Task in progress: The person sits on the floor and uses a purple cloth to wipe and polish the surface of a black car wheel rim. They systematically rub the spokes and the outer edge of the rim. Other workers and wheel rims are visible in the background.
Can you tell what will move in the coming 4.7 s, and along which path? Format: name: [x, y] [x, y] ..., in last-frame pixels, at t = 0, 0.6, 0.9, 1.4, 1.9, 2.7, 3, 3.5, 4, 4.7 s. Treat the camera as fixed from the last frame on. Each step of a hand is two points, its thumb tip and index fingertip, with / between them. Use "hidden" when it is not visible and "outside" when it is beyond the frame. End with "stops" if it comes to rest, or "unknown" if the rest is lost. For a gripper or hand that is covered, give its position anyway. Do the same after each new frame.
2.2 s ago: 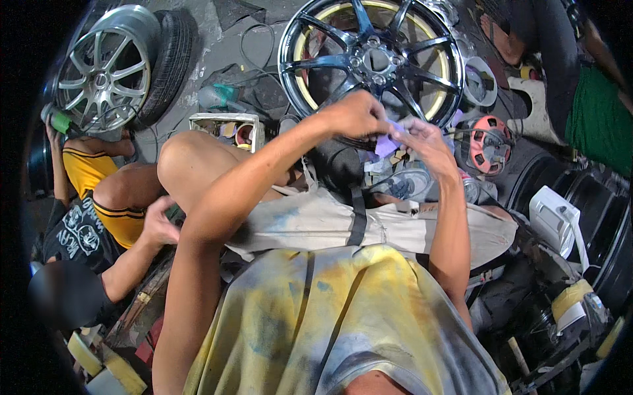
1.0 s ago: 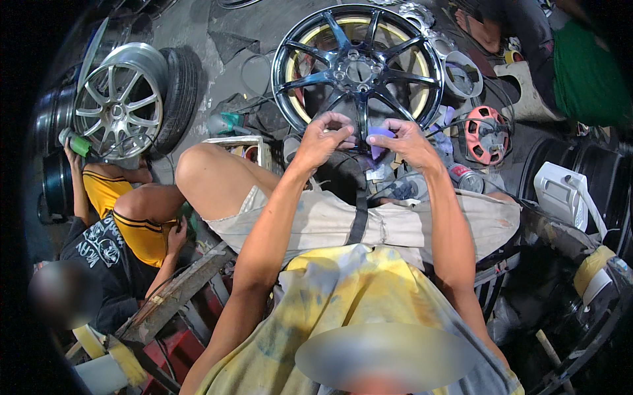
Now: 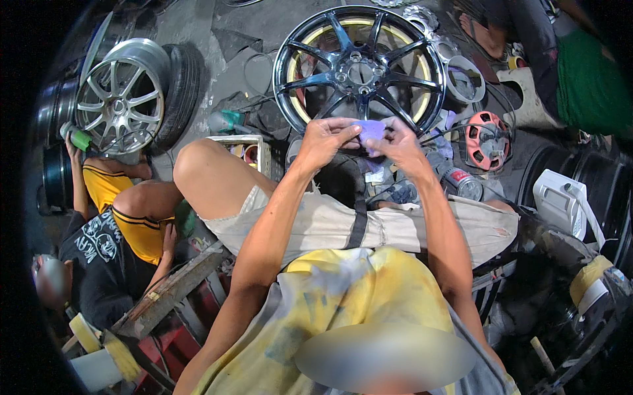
purple sanding cloth: [371, 133] [371, 139] [375, 118] [371, 97] [368, 106] [369, 103] [369, 110] [370, 105] [371, 105] [374, 113]
left hand: [359, 128]/[361, 126] [359, 131]/[365, 129] [330, 77]/[326, 80] [343, 87]/[332, 110] stops
right hand: [367, 140]/[373, 129] [379, 134]/[365, 130] [371, 124]/[374, 113] [367, 108]/[365, 100] [366, 110]/[366, 107] [368, 110]/[368, 109] [369, 115]/[367, 108] [370, 119]/[370, 111] [371, 110]/[370, 106] [372, 113]/[372, 111]

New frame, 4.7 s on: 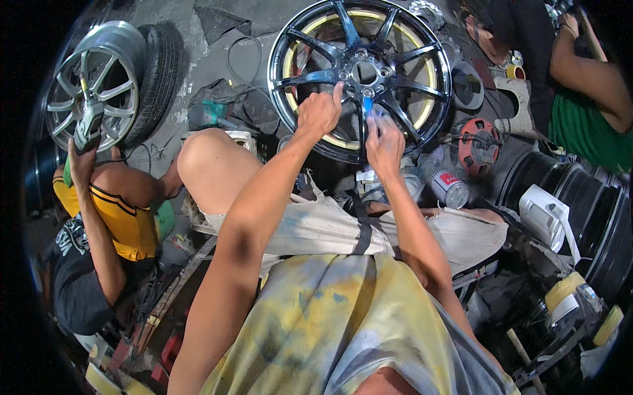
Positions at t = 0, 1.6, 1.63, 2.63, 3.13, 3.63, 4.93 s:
purple sanding cloth: [375, 117] [369, 109] [367, 107] [366, 99] [370, 119] [370, 115] [367, 105]
right hand: [373, 117]/[372, 114] [365, 104]/[365, 105] [366, 106]/[365, 106] [366, 109]/[364, 100] [372, 130]/[368, 117] [371, 126]/[368, 115] [369, 118]/[367, 105]

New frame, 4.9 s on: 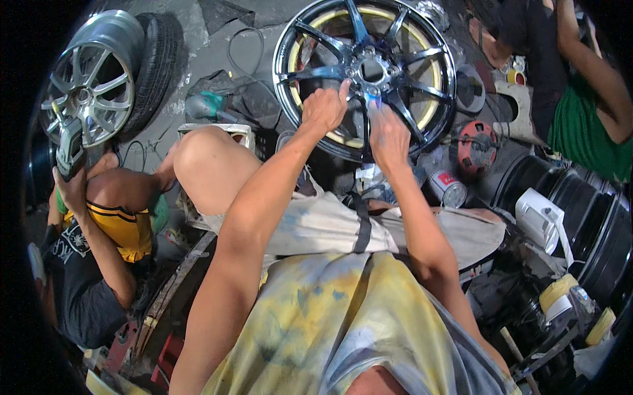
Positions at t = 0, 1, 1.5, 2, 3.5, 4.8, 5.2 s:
purple sanding cloth: [375, 104] [375, 109] [371, 97] [380, 95] [370, 96] [434, 150] [428, 141]
left hand: [348, 85]/[332, 105] [349, 81]/[334, 104] [348, 80]/[333, 102] [351, 82]/[336, 104] [347, 81]/[333, 100] [363, 138]/[374, 117] [358, 127]/[365, 97]
right hand: [376, 117]/[375, 104] [372, 117]/[371, 113] [372, 108]/[370, 105] [378, 96]/[377, 96] [370, 104]/[368, 99] [433, 156]/[431, 154] [421, 150]/[423, 149]

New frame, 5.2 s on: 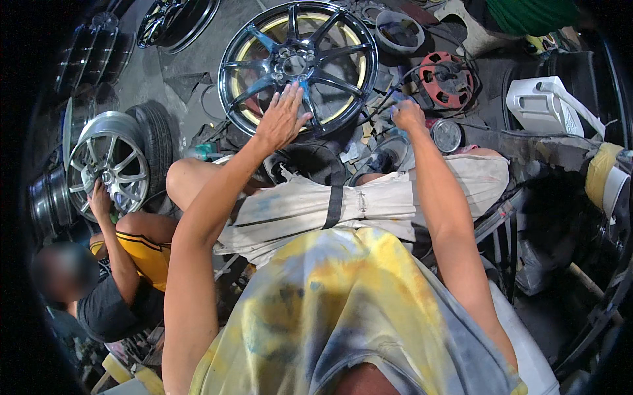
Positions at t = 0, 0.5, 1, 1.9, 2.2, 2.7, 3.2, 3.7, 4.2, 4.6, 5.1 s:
worn pale purple sanding cloth: hidden hidden [412, 105] [372, 121] [370, 126] [368, 125] [336, 108] [322, 106] [324, 106] [329, 104] [322, 98]
left hand: [307, 115]/[300, 88] [327, 139]/[316, 138] [326, 166]/[318, 164] [349, 116]/[347, 115] [352, 121]/[352, 124] [349, 118]/[352, 119] [298, 86]/[295, 84] [267, 72]/[259, 93] stops
right hand: [394, 112]/[400, 111] [397, 125]/[401, 119] [410, 109]/[419, 98] [381, 120]/[382, 126] [365, 124]/[367, 124] [361, 120]/[361, 120] [332, 104]/[335, 105] [318, 103]/[324, 103] [319, 106]/[326, 105] [321, 102]/[326, 103] [317, 96]/[318, 93]

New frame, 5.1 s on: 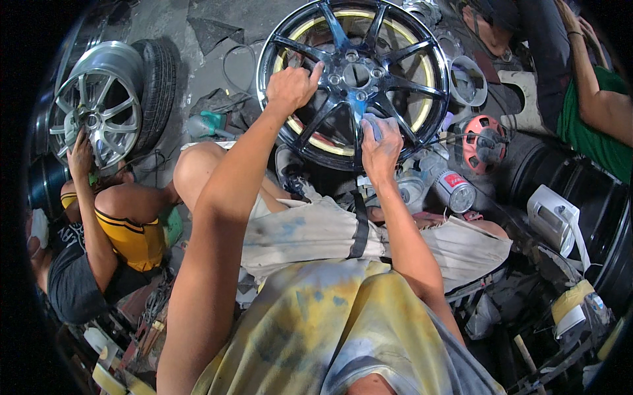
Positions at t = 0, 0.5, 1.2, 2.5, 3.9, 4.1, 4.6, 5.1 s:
worn pale purple sanding cloth: [373, 126] [374, 122] [374, 118] [372, 123] [370, 122] [369, 110] [372, 114] [371, 121]

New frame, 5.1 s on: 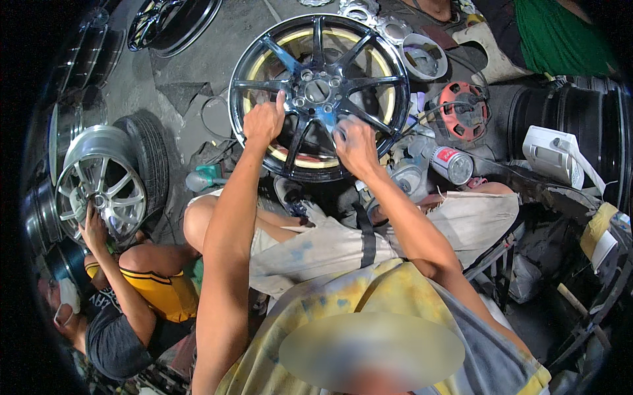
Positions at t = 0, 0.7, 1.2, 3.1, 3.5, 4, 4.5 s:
worn pale purple sanding cloth: [343, 128] [426, 103] [430, 119] hidden hidden hidden [375, 103]
left hand: [283, 95]/[271, 115] [312, 108]/[285, 96] [315, 92]/[301, 75] [349, 179]/[338, 151] [349, 182]/[347, 156] [355, 183]/[351, 169] [309, 138]/[296, 142]
right hand: [338, 129]/[341, 131] [419, 98]/[424, 96] [425, 116]/[430, 113] [371, 216]/[369, 215] [379, 226]/[373, 223] [369, 229]/[369, 223] [361, 114]/[365, 111]

